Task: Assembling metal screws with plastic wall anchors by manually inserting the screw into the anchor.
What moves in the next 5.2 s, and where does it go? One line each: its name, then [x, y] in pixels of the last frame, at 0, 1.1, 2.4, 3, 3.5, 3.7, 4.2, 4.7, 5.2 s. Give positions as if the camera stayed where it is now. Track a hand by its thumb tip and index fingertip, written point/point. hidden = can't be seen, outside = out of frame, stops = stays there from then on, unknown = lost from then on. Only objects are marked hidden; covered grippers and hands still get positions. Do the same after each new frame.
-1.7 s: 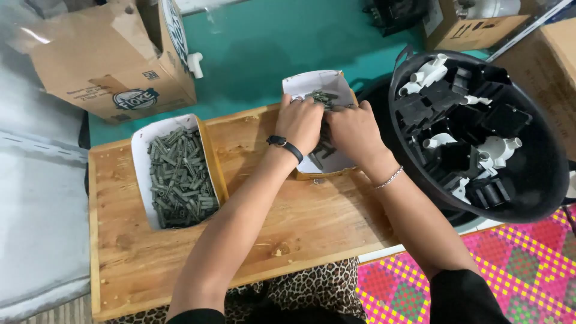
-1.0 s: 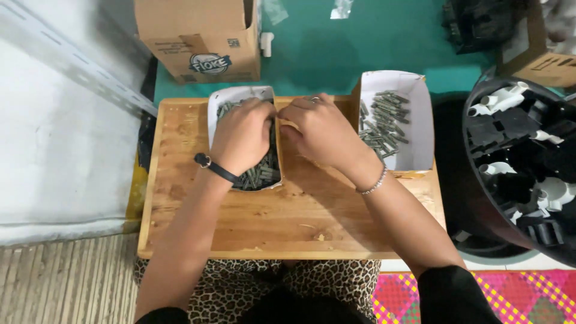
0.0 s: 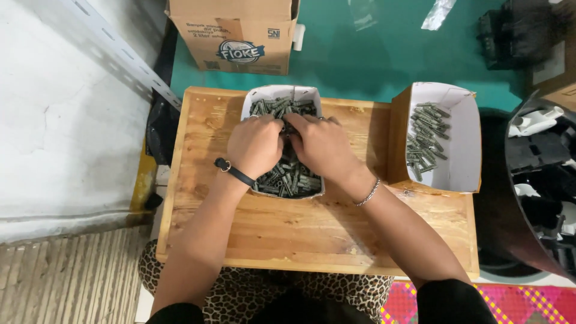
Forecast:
grey-green plastic wall anchor: hidden [293, 118] [382, 131] [385, 130] [384, 130] [384, 131] [382, 137] [389, 137] [381, 133]
left hand: [274, 135]/[278, 136] [289, 120]/[289, 115] [375, 131]/[380, 132] [379, 132]/[383, 128] [377, 130]/[381, 128] [377, 131]/[380, 129] [373, 139]/[368, 141] [377, 139]/[381, 133] [374, 134]/[378, 130]
right hand: [295, 136]/[287, 119] [302, 119]/[305, 116] [391, 132]/[391, 126] [395, 131]/[393, 123] [390, 132]/[393, 126] [392, 133]/[392, 125] [386, 139]/[388, 131] [394, 139]/[391, 131] [386, 137]/[388, 129]

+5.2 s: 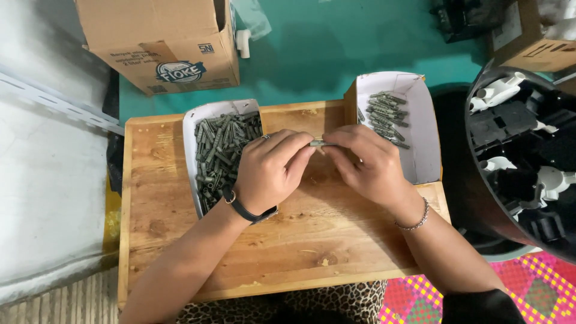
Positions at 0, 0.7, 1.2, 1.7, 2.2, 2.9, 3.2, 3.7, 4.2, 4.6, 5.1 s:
grey-green plastic wall anchor: [318, 143] [318, 142] [320, 141] [319, 140] [321, 142] [323, 137] [326, 138] [322, 137] [333, 130] [326, 132] [326, 132]
left hand: [311, 145]/[315, 140] [311, 144]/[316, 138] [310, 143]/[316, 138] [307, 143]/[313, 138] [309, 143]/[315, 139] [307, 141]/[314, 136] [310, 140]/[319, 136] [317, 147]/[315, 149] [320, 136]/[328, 128] [316, 136]/[321, 130] [317, 135]/[320, 129]
right hand: [325, 145]/[323, 138] [325, 143]/[326, 137] [325, 141]/[329, 136] [329, 139]/[329, 134] [330, 140]/[331, 138] [331, 138]/[330, 131] [329, 139]/[332, 134] [325, 144]/[326, 136] [337, 133]/[334, 122] stops

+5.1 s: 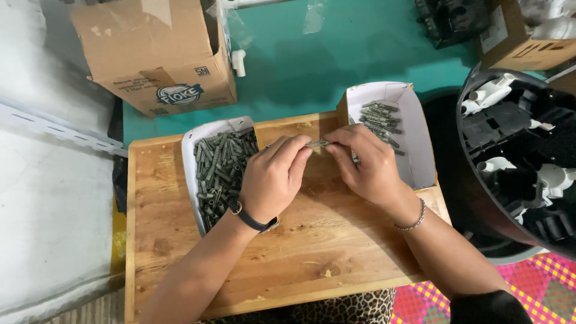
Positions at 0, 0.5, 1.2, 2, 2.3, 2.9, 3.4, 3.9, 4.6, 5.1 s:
left hand: [309, 148]/[312, 142] [307, 147]/[311, 143] [303, 147]/[310, 141] [307, 147]/[309, 142] [307, 147]/[308, 143] [305, 150]/[313, 146] [308, 155]/[314, 153] [311, 151]/[315, 139] [307, 150]/[312, 142] [306, 151]/[313, 145]
right hand: [329, 143]/[326, 136] [328, 144]/[325, 135] [326, 144]/[322, 137] [323, 146]/[320, 143] [325, 146]/[320, 139] [322, 148]/[321, 139] [313, 156]/[313, 149] [319, 151]/[320, 143] [324, 148]/[321, 143] [323, 147]/[320, 146]

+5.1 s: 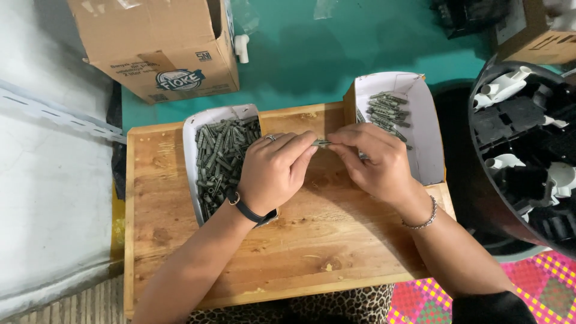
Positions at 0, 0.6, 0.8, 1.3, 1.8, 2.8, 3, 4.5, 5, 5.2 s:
right hand: [329, 141]/[327, 140] [333, 137]/[332, 130] stops

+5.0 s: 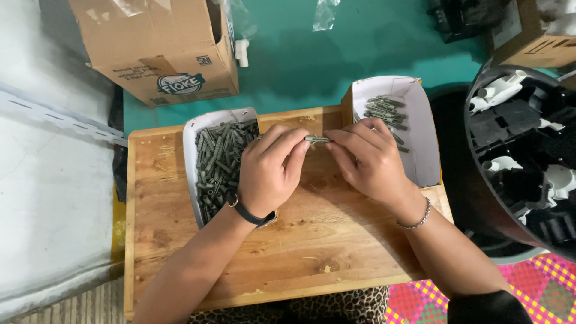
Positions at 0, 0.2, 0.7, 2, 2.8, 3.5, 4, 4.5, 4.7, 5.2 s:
left hand: [305, 139]/[310, 136] [313, 146]/[314, 141] [311, 149]/[320, 146] [307, 142]/[312, 141] [303, 141]/[310, 138] [300, 140]/[309, 139] [304, 142]/[310, 137] [304, 143]/[310, 138] [305, 143]/[310, 137] [310, 150]/[318, 148]
right hand: [330, 139]/[328, 135] [331, 142]/[329, 135] [319, 149]/[318, 141] [330, 140]/[325, 134] [326, 146]/[327, 141] [328, 145]/[330, 141] [328, 143]/[331, 138] [329, 141]/[330, 133] [328, 142]/[329, 136] [319, 149]/[316, 140]

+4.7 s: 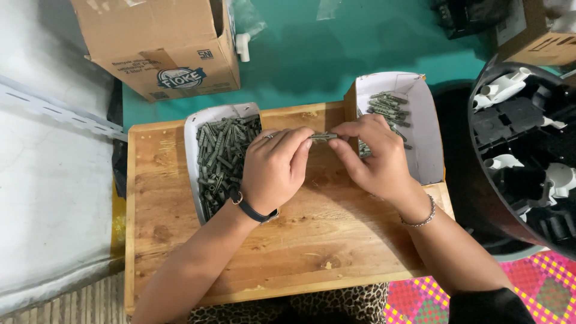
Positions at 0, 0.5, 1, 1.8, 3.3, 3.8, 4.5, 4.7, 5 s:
left hand: [309, 139]/[314, 134] [314, 147]/[322, 144] [314, 145]/[319, 147] [314, 141]/[316, 131] [321, 145]/[321, 138] [315, 144]/[318, 140] [310, 143]/[319, 139] [309, 142]/[317, 141] [311, 144]/[317, 144]
right hand: [333, 139]/[333, 133] [323, 145]/[321, 136] [321, 146]/[320, 138] [325, 142]/[325, 136] [326, 147]/[325, 144] [328, 146]/[326, 141] [333, 141]/[334, 138] stops

